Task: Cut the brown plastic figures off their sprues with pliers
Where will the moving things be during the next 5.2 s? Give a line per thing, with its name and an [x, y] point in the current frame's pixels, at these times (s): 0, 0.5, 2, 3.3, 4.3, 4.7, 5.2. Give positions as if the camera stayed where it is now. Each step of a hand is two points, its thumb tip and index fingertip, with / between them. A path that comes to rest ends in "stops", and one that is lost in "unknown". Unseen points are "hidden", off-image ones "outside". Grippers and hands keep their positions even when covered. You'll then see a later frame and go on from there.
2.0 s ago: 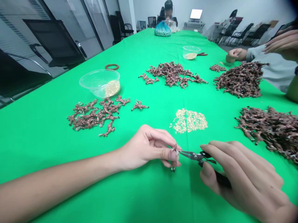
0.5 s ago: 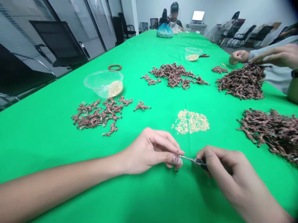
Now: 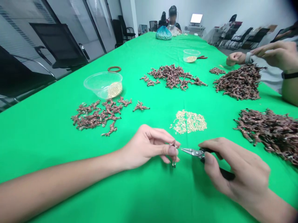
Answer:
black-handled pliers: [200, 154] [197, 156] [203, 151] [200, 160] [198, 149] [194, 152] [194, 153]
brown plastic deer figure: [174, 153] [173, 156] [176, 156] [177, 155] [176, 145] [176, 148] [176, 149]
left hand: [181, 154]/[182, 149] [181, 151]/[182, 153] [182, 162]/[184, 149] [183, 167]/[179, 156] [181, 161]/[178, 146] [182, 162]/[180, 151] [182, 162]/[181, 151]
right hand: [206, 154]/[202, 151] [204, 158]/[200, 150] [205, 142]/[200, 158] [192, 165]/[194, 156] [198, 153]/[194, 152] [195, 152]/[195, 160] [195, 152]/[194, 160]

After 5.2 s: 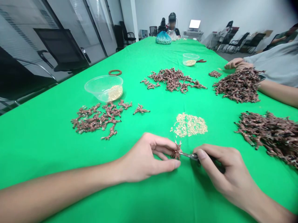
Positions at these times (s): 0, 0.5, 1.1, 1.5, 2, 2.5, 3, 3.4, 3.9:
black-handled pliers: [196, 157] [196, 157] [199, 159] [200, 155] [199, 157] [198, 159] [198, 157] [198, 158] [200, 162]
brown plastic deer figure: [177, 153] [177, 154] [177, 152] [177, 151] [177, 154] [177, 156] [177, 155] [178, 155] [178, 159]
left hand: [184, 167]/[182, 155] [184, 168]/[184, 156] [183, 168]/[184, 153] [184, 168]/[183, 155] [184, 172]/[184, 157] [184, 174]/[186, 162] [183, 171]/[187, 156] [183, 173]/[188, 158] [184, 178]/[188, 164]
right hand: [196, 156]/[195, 164] [196, 155]/[198, 166] [200, 152]/[201, 172] [201, 159]/[201, 149] [200, 161]/[200, 152] [201, 162]/[199, 156] [204, 161]/[200, 153] [202, 161]/[200, 153] [203, 167]/[202, 156]

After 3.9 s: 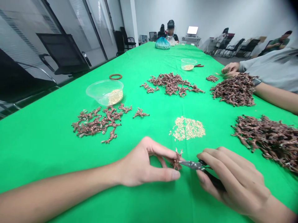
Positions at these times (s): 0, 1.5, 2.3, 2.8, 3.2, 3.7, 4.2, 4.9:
black-handled pliers: [198, 165] [189, 187] [204, 162] [196, 178] [183, 179] [182, 174] [195, 168] [188, 170]
left hand: [183, 181]/[186, 167] [261, 135]/[263, 128] [243, 126]/[231, 131] [192, 178]/[181, 193] [185, 181]/[174, 195] [189, 176]/[175, 195] [176, 158]/[172, 161] [144, 117]/[141, 111]
right hand: [201, 170]/[200, 159] [189, 203]/[195, 179] [213, 175]/[209, 162] [206, 187]/[199, 166] [187, 193]/[183, 161] [185, 184]/[181, 151] [201, 170]/[199, 165] [195, 167]/[193, 169]

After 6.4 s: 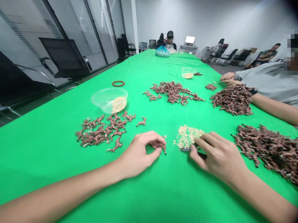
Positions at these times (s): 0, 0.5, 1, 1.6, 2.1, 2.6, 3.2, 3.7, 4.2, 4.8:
black-handled pliers: [191, 149] [192, 149] [193, 151] [185, 166] [187, 170] [187, 174] [189, 175] [188, 180] stops
brown plastic deer figure: [161, 146] [160, 146] [159, 146] [164, 157] [166, 161] [168, 164] [168, 166] [169, 173] [169, 172] [172, 170]
left hand: [160, 150]/[168, 148] [160, 150]/[168, 149] [165, 149]/[166, 151] [171, 171]/[172, 164] [171, 172]/[177, 170] [176, 182]/[178, 176] [177, 184]/[176, 178] [180, 192]/[175, 186] [180, 190]/[175, 183] [176, 185]/[180, 181]
right hand: [192, 147]/[195, 146] [194, 147]/[197, 148] [197, 146]/[199, 151] [188, 160]/[198, 177] [188, 161]/[190, 179] [188, 163]/[187, 181] [191, 168]/[186, 176] [192, 173]/[186, 178] [193, 171]/[188, 180] [190, 169]/[190, 185]

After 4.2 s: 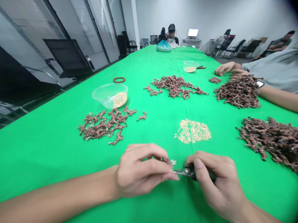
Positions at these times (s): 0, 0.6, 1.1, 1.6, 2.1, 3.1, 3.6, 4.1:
black-handled pliers: [189, 172] [189, 171] [198, 157] [192, 161] [192, 162] [195, 156] [189, 158] [188, 157]
brown plastic deer figure: [167, 162] [170, 160] [173, 155] [174, 158] [170, 157] [166, 149] [169, 158] [169, 159]
left hand: [178, 180]/[173, 173] [175, 175]/[179, 172] [173, 161]/[179, 153] [178, 172]/[175, 148] [177, 169]/[172, 157] [171, 157]/[171, 151] [174, 157]/[174, 150] [173, 157]/[174, 151]
right hand: [193, 163]/[188, 172] [190, 161]/[190, 176] [201, 151]/[196, 162] [197, 158]/[195, 161] [198, 157]/[194, 161] [201, 152]/[198, 161] [195, 155]/[193, 159] [193, 154]/[192, 158]

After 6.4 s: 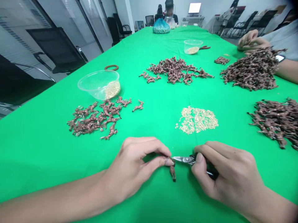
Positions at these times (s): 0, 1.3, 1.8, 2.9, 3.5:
black-handled pliers: [191, 160] [190, 160] [194, 152] [206, 136] [206, 137]
brown plastic deer figure: [171, 168] [172, 168] [165, 152] [160, 140] [155, 137]
left hand: [172, 162]/[173, 162] [172, 160]/[173, 161] [169, 146]/[167, 141] [168, 147]/[165, 136] [160, 132]/[163, 126]
right hand: [197, 156]/[194, 159] [196, 155]/[194, 160] [202, 147]/[200, 156] [212, 130]/[216, 134] [211, 132]/[210, 145]

